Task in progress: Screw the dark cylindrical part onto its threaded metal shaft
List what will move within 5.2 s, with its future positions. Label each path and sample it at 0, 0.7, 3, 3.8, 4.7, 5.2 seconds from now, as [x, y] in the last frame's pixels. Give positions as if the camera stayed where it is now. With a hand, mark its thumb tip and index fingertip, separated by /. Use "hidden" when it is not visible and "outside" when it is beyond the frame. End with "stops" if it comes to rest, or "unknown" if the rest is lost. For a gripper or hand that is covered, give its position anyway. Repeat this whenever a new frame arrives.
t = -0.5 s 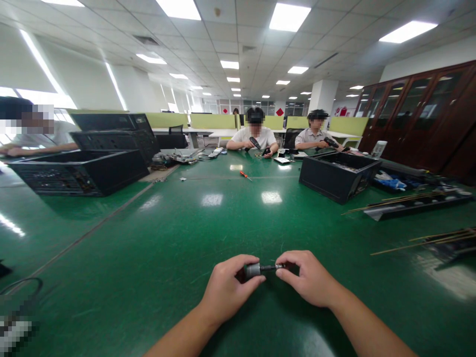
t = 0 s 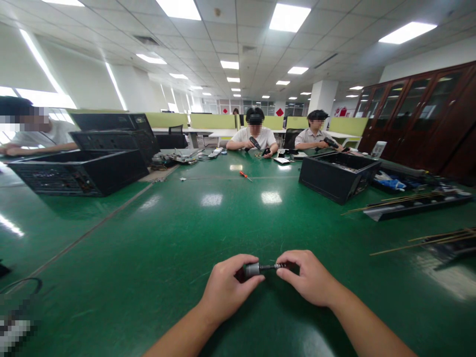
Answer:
metal shaft with cylindrical collar: hidden hidden outside hidden hidden [265, 264]
left hand: [260, 278]/[258, 263] [259, 278]/[258, 263] [216, 330]/[222, 289] unknown
right hand: [279, 271]/[276, 272] [280, 271]/[278, 272] [261, 303]/[253, 307] [281, 244]/[272, 257] [275, 256]/[270, 261] [278, 277]/[272, 259]

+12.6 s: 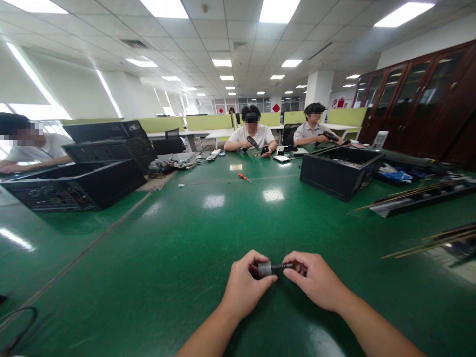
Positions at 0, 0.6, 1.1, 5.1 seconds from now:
left hand: [274, 277]/[269, 266] [272, 275]/[268, 264] [271, 272]/[268, 261] [200, 288]/[188, 266]
right hand: [286, 271]/[282, 271] [289, 268]/[284, 269] [290, 269]/[285, 269] [281, 294]/[270, 259]

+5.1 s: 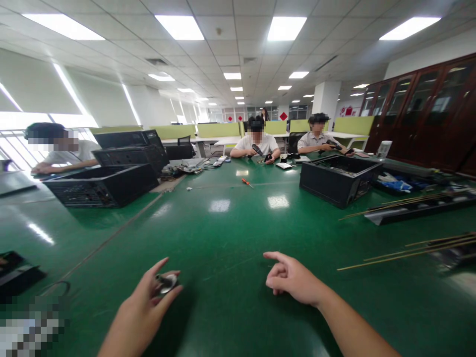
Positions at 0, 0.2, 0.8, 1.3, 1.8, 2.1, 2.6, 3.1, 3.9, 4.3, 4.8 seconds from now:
metal shaft with cylindrical collar: [167, 284] [253, 244] [255, 279] [256, 280] [257, 280] [257, 280] [257, 279] stops
left hand: [200, 274]/[191, 256] [259, 257]/[252, 245] [258, 292]/[260, 275] [262, 290]/[263, 278] [261, 291]/[262, 276] [260, 291]/[262, 276] [260, 290]/[261, 276] [260, 289]/[262, 276] stops
right hand: [269, 286]/[263, 257] [274, 279]/[270, 253] [272, 292]/[264, 275] [268, 291]/[262, 281] [267, 286]/[263, 283] [267, 284]/[264, 283] [267, 285]/[264, 283] [267, 285]/[265, 283] stops

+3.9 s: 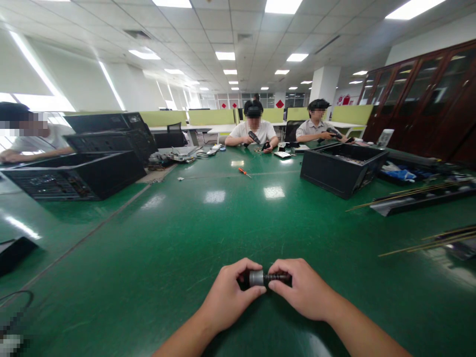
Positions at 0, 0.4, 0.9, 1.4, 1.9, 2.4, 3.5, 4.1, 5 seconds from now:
dark coil spring: [277, 277] [277, 277] [277, 276] [277, 274] [278, 272] [279, 271] [283, 269] [286, 267] [291, 267]
left hand: [261, 290]/[263, 274] [262, 290]/[263, 274] [261, 288]/[262, 273] [262, 287]/[261, 272] [261, 285]/[261, 270] [260, 284]/[259, 269] stops
right hand: [271, 285]/[270, 284] [271, 284]/[270, 285] [271, 282]/[271, 285] [272, 281]/[272, 284] [273, 279]/[272, 282] [274, 277]/[273, 281] [276, 274]/[274, 279] [278, 272]/[277, 277] [282, 273]/[281, 277]

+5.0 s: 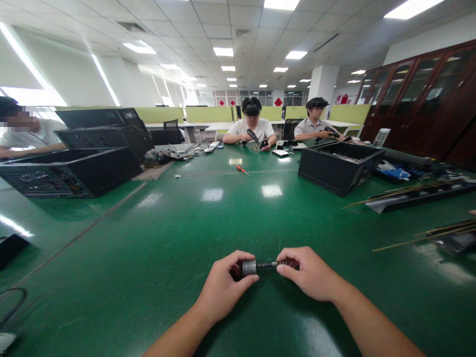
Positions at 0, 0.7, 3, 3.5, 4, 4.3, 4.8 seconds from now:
metal shaft with cylindrical collar: hidden hidden outside [118, 324] [155, 303] [266, 270] [259, 270]
right hand: [279, 269]/[278, 273] [283, 268]/[282, 272] [266, 282]/[257, 269] [268, 293]/[257, 271] [268, 300]/[258, 256] [280, 283]/[269, 248] [272, 285]/[266, 275]

